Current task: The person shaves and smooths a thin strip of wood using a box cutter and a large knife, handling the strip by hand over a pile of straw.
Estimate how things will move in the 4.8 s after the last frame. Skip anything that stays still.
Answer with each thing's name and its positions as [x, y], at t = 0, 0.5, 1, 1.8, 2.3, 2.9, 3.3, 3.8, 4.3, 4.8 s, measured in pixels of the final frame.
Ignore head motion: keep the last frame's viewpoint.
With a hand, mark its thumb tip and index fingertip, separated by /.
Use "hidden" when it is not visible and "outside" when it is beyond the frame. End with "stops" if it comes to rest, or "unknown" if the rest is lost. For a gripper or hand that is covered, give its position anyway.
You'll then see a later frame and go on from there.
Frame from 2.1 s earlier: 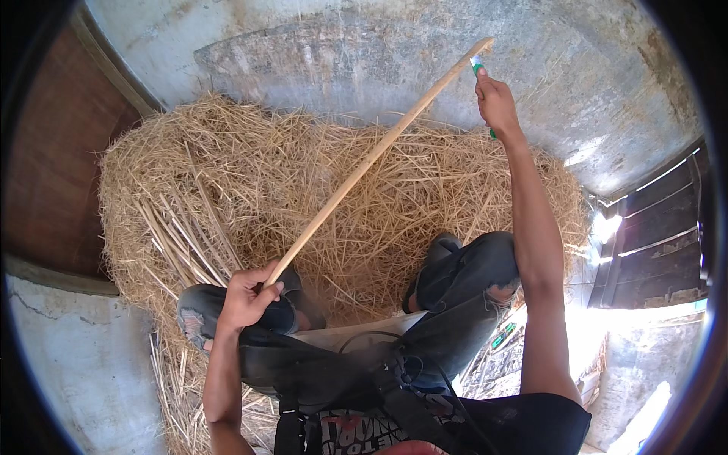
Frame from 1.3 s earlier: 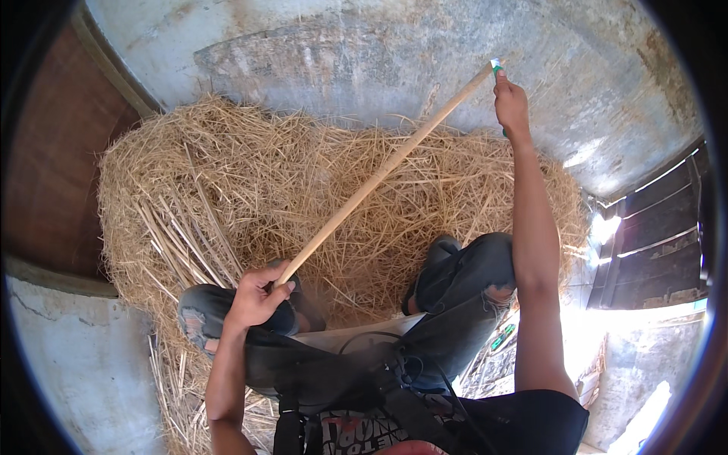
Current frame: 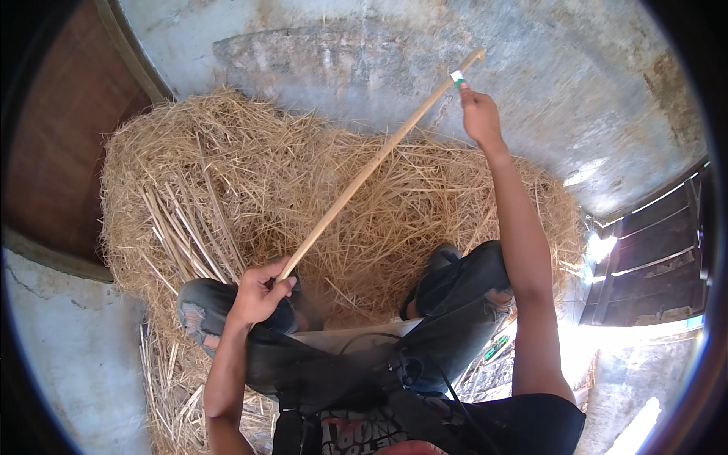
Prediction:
long thin wood strip: [364, 173] [354, 166] [340, 167] [327, 166] [327, 163] [352, 165] [350, 160] [332, 150] [335, 144] [327, 153]
green box cutter: [465, 97] [401, 147] [372, 156] [332, 204] [321, 222] [380, 141] [382, 139] [337, 188] [346, 166] [326, 214]
left hand: [291, 282]/[297, 262] [291, 274]/[294, 252] [291, 273]/[294, 251] [291, 264]/[300, 250] [293, 263]/[304, 249] [309, 269]/[318, 252] [304, 262]/[313, 251] [295, 259]/[306, 256] [295, 256]/[309, 248] [293, 254]/[307, 248]
right hand: [463, 84]/[462, 110] [392, 140]/[411, 166] [367, 151]/[387, 180] [327, 194]/[347, 211] [313, 215]/[341, 231] [353, 134]/[363, 151] [374, 131]/[391, 153] [331, 185]/[353, 201] [334, 172]/[352, 192] [317, 210]/[337, 228]

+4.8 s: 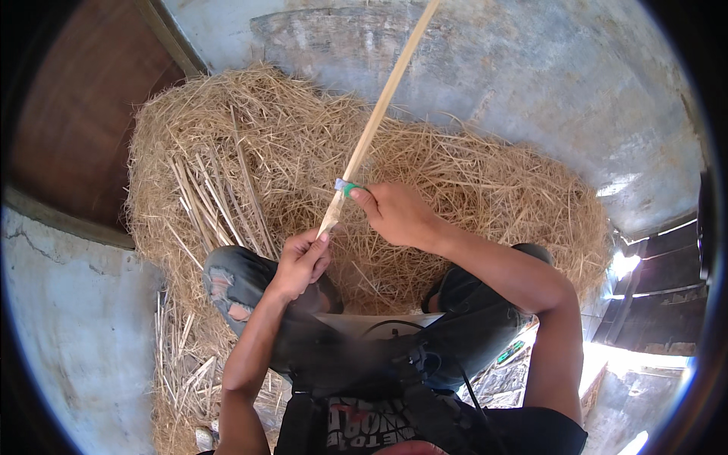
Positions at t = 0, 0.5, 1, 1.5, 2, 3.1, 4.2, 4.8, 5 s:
long thin wood strip: [369, 133] [379, 138] [359, 138] [375, 132] [366, 131] [397, 129] [392, 191] [339, 168] [339, 168]
green box cutter: [363, 196] [370, 186] [340, 234] [401, 149] [366, 195] [440, 122] [397, 241] [553, 308] [499, 333]
left hand: [325, 233]/[340, 228] [335, 235]/[333, 216] [324, 233]/[329, 221] [326, 235]/[344, 238] [324, 229]/[344, 236] [324, 241]/[334, 235] [347, 288]/[358, 292] [326, 273]/[345, 278] [325, 275]/[342, 279]
right hand: [354, 191]/[373, 211] [353, 198]/[369, 203] [342, 245]/[342, 235] [392, 152]/[406, 173] [353, 195]/[375, 209] [420, 125]/[428, 126] [373, 267]/[388, 228] [557, 293]/[549, 293] [575, 342]/[580, 328]

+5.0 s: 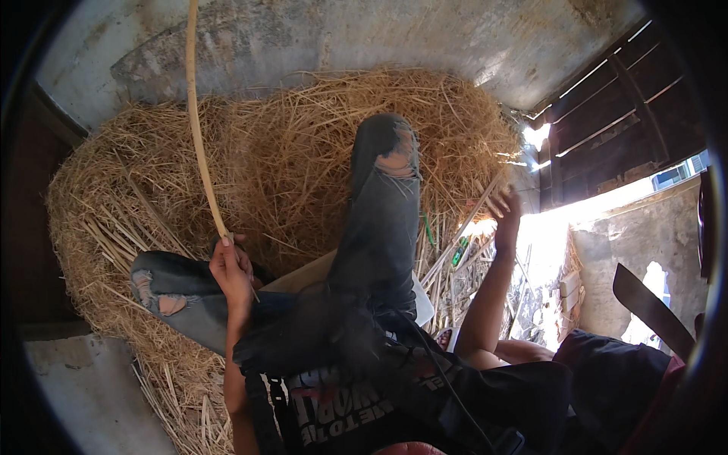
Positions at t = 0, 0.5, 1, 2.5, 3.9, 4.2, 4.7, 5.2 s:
long thin wood strip: [198, 142] [203, 139] [202, 140] [159, 90] [192, 112] [181, 202] [138, 193] [137, 194]
large knife with wooden handle: [665, 322] [665, 320] [632, 226] [236, 166] [319, 79] [325, 79] [295, 112] [293, 118]
left hand: [223, 239]/[242, 238] [225, 236]/[244, 237] [224, 236]/[244, 237] [233, 140]/[207, 160] [178, 204]/[209, 216] [171, 234]/[183, 208] [90, 223]/[129, 178] [110, 193]/[123, 192]
right hand: [508, 201]/[508, 189] [641, 308]/[638, 288] [581, 211]/[564, 203] [275, 195]/[270, 165] [352, 139]/[356, 139] [343, 150]/[338, 129] [323, 163]/[320, 148] [308, 184]/[306, 175]

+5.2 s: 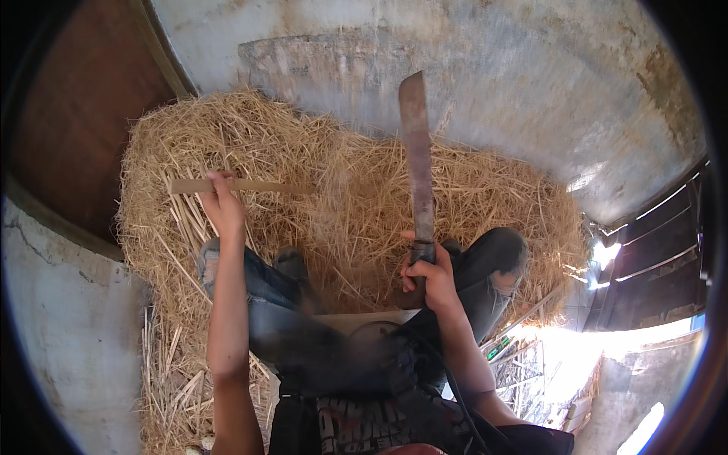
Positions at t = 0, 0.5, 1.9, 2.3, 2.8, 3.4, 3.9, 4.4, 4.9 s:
long thin wood strip: [241, 184] [274, 142] [241, 100] [242, 98] [256, 133] [239, 125] [215, 132] [268, 134] [282, 136]
large knife with wooden handle: [422, 193] [412, 212] [396, 136] [358, 246] [352, 228] [356, 228] [360, 235] [365, 238] [348, 197]
left hand: [214, 170]/[226, 174] [262, 108]/[266, 133] [249, 85]/[259, 104] [247, 85]/[256, 103] [231, 83]/[245, 102] [202, 70]/[220, 83] [147, 69]/[173, 80] [235, 75]/[251, 90] [265, 86]/[280, 94]
right hand: [409, 254]/[409, 244] [408, 257]/[410, 256] [377, 177]/[369, 182] [360, 258]/[364, 266] [358, 243]/[356, 254] [360, 241]/[365, 230] [364, 250]/[365, 237] [369, 249]/[368, 237] [353, 215]/[357, 201]

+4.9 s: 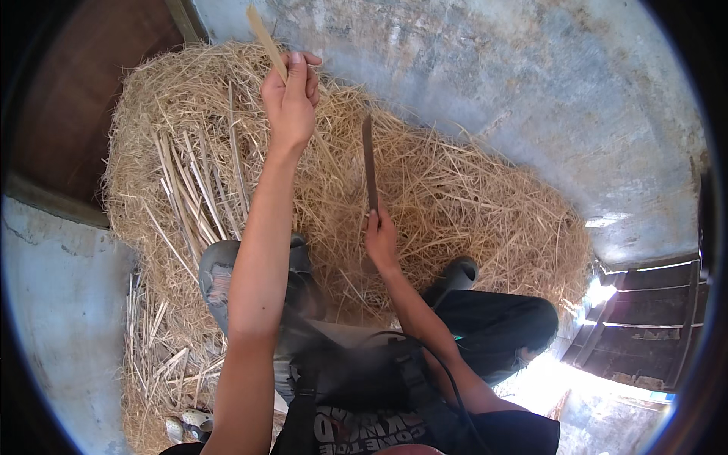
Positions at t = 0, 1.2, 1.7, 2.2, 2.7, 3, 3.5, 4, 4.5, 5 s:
long thin wood strip: [312, 127] [266, 77] [302, 124] [296, 124] [300, 122] [295, 125] [308, 124] [304, 127] stops
large knife with wooden handle: [372, 193] [378, 181] [389, 166] [367, 228] [380, 193] [368, 231] [382, 196] [385, 191] [367, 234] [378, 230]
left hand: [297, 51]/[317, 66] [278, 56]/[297, 69] [279, 55]/[301, 74] [274, 53]/[297, 73] [276, 52]/[297, 74] [266, 60]/[286, 81] [282, 52]/[301, 75] [276, 56]/[296, 75] [279, 55]/[299, 73] [273, 57]/[293, 76]
right hand: [374, 217]/[380, 200] [381, 199]/[384, 184] [380, 204]/[390, 182] [375, 234]/[376, 226] [377, 221]/[384, 204] [375, 238]/[374, 233] [381, 224]/[388, 209] [392, 202]/[387, 198] [370, 251]/[372, 252] [381, 229]/[379, 229]

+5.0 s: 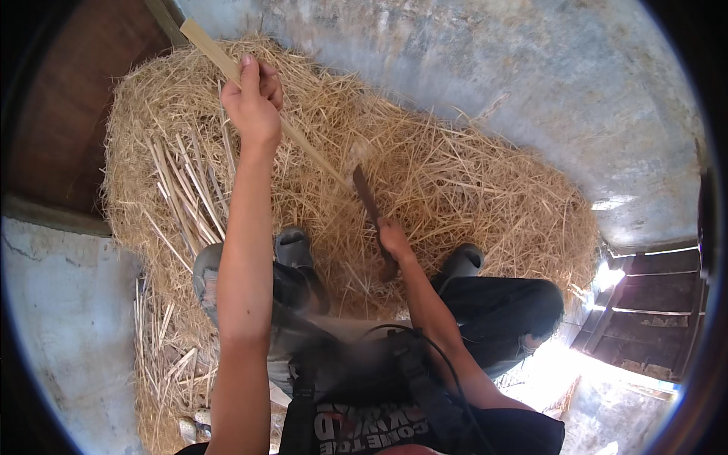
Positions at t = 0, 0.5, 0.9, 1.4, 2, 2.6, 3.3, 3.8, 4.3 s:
long thin wood strip: [283, 125] [287, 123] [284, 126] [276, 127] [302, 128] [308, 130] [313, 141] [251, 70] [253, 64]
large knife with wooden handle: [377, 220] [364, 223] [378, 228] [374, 226] [370, 133] [360, 129] [359, 137] [369, 198] [404, 153]
left hand: [245, 55]/[269, 71] [250, 51]/[273, 68] [245, 52]/[268, 67] [236, 57]/[259, 71] [308, 47]/[304, 43] [330, 64]/[322, 87] [336, 71]/[329, 97] [243, 69]/[286, 79] [245, 65]/[288, 76]
right hand: [380, 218]/[378, 218] [368, 237]/[370, 218] [389, 235]/[382, 222] [382, 251]/[385, 225] [368, 188]/[370, 163] [379, 186]/[386, 152] [369, 191]/[374, 148] [368, 222]/[376, 199] [376, 196]/[397, 174]

